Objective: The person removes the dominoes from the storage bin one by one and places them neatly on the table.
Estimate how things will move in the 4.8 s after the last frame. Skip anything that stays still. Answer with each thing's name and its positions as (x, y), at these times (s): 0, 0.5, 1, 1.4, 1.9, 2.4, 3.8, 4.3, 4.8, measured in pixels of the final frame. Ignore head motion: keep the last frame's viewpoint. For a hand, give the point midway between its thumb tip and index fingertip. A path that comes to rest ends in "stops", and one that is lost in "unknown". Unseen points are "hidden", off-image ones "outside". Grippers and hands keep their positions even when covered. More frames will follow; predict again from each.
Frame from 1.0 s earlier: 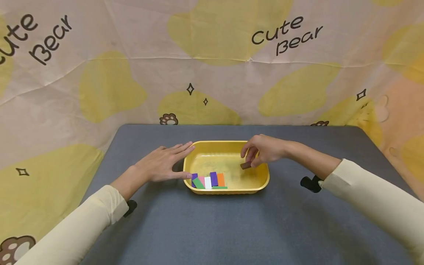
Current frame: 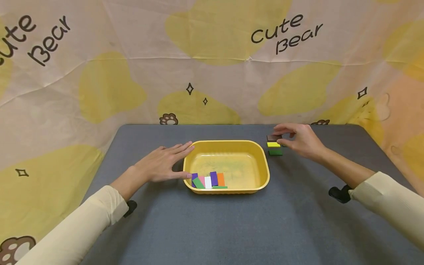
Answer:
brown domino: (273, 138) (287, 144) (290, 149) stops
right hand: (273, 137) (287, 142) (290, 148) (290, 149) (289, 149) (284, 136) (223, 162) (219, 169) (216, 173)

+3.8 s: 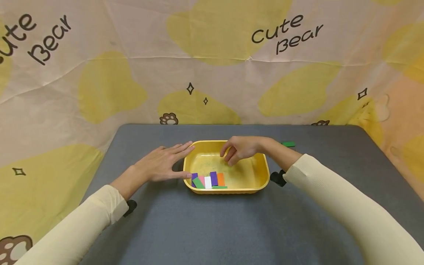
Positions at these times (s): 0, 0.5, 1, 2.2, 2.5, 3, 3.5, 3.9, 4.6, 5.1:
orange domino: (221, 179) (221, 179) (221, 181) (223, 182) (225, 182) (233, 174) (243, 158) (256, 152) (275, 150) (278, 158)
right hand: (223, 162) (219, 169) (216, 173) (216, 177) (218, 177) (224, 163) (239, 150) (255, 145) (275, 149) (279, 157)

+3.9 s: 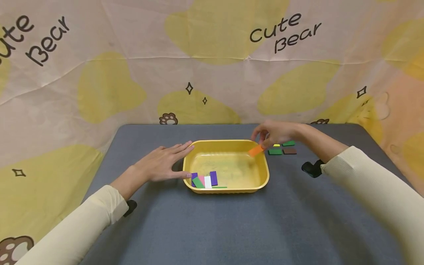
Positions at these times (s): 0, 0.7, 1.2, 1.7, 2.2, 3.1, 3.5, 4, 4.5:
orange domino: (256, 151) (275, 149) (277, 157) (277, 159) stops
right hand: (255, 144) (275, 147) (279, 156) (279, 158) (279, 160) (279, 159) (268, 145) (232, 155) (218, 175)

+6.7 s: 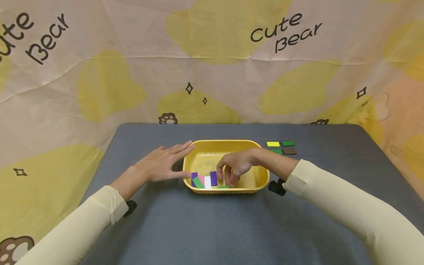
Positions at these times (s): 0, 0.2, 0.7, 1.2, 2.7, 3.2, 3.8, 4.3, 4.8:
light green domino: (223, 187) (227, 183) (241, 168) (253, 149) (291, 157) (293, 161) stops
right hand: (225, 185) (227, 180) (241, 164) (254, 147) (292, 154) (293, 159) (292, 159) (278, 140) (239, 145)

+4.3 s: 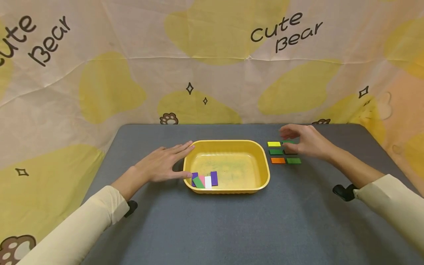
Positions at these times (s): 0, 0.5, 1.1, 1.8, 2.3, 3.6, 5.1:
purple domino: (214, 178) (214, 178) (214, 178) (214, 178) (215, 181) (221, 184) (253, 161)
right hand: (279, 140) (239, 145) (220, 162) (211, 168) (209, 173) (211, 179) (251, 155)

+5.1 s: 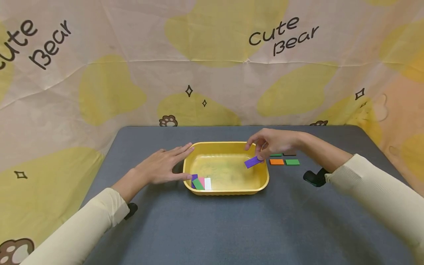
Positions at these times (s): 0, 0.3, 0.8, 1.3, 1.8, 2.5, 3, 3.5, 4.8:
purple domino: (252, 162) (268, 159) (280, 166) (280, 170) (280, 170) (280, 171) (280, 171) (280, 171) hidden
right hand: (250, 156) (266, 156) (281, 164) (281, 169) (282, 170) (282, 166) (259, 147) (226, 157) (202, 178)

